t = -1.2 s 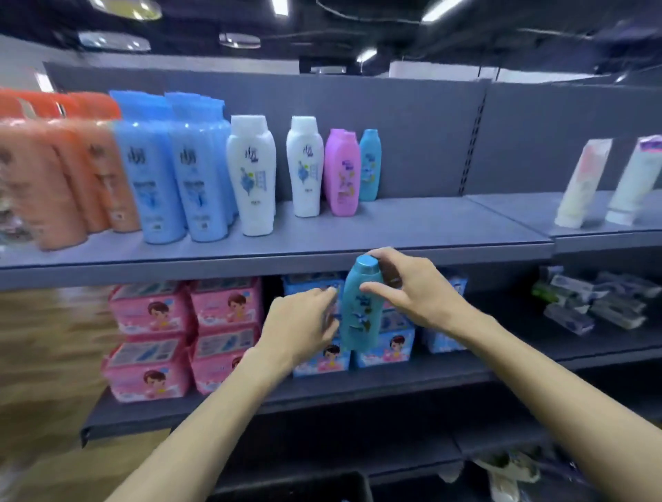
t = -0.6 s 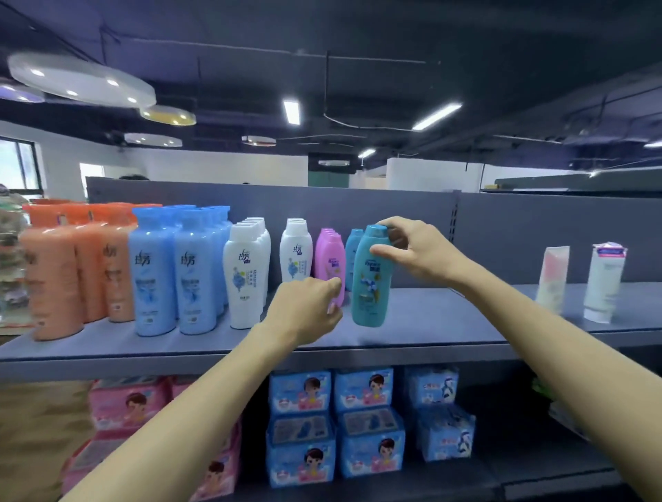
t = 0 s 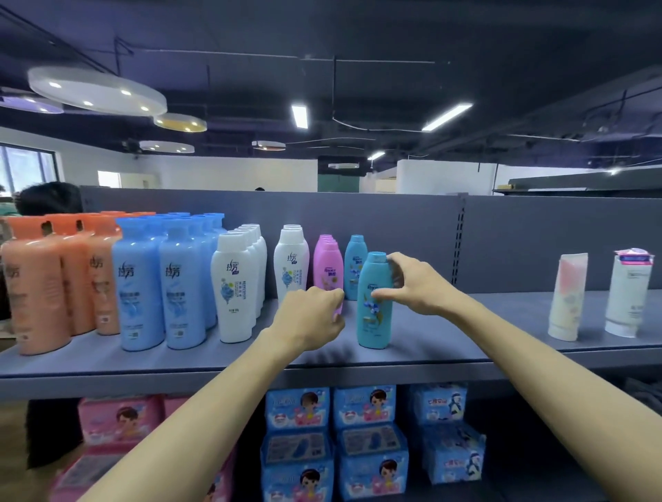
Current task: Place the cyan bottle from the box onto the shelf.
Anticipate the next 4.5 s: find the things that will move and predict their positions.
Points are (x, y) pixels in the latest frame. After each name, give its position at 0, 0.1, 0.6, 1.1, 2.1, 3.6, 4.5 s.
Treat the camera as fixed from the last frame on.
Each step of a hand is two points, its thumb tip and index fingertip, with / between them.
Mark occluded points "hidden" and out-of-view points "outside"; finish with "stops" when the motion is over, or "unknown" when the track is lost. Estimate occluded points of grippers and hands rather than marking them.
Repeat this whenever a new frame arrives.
cyan bottle: (374, 301) (375, 300) (373, 292) (369, 281) (359, 271) stops
left hand: (340, 310)/(332, 301) (341, 313)/(333, 307) (343, 310)/(335, 307) (347, 306)/(343, 299) (346, 301)/(342, 296) (319, 360)/(314, 348) outside
right hand: (373, 294)/(380, 270) (372, 316)/(381, 286) (370, 320)/(379, 292) (367, 306)/(377, 283) (356, 294)/(368, 279) (335, 348)/(346, 328) outside

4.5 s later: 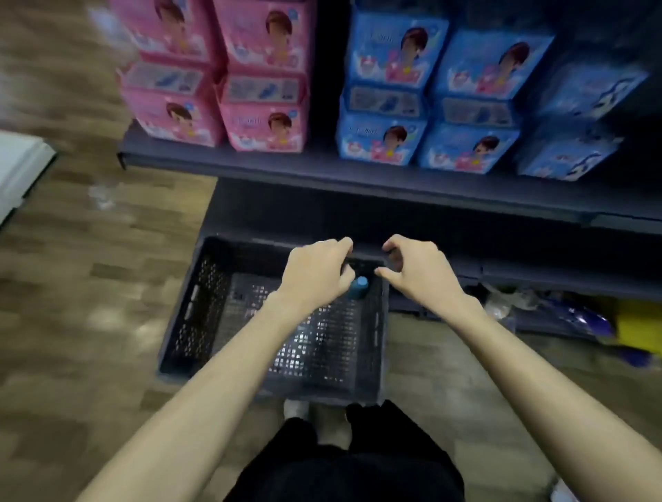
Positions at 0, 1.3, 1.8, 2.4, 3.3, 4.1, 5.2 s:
cyan bottle: (358, 288) (358, 288) (351, 286) (350, 268) (475, 58) outside outside
left hand: (349, 263)/(345, 254) (333, 301)/(332, 297) (333, 304)/(332, 300) (332, 283)/(333, 267) (420, 76)/(428, 51) outside outside
right hand: (373, 271)/(383, 252) (359, 271)/(357, 278) (353, 281)/(350, 285) (350, 275)/(355, 262) (474, 48)/outside outside outside

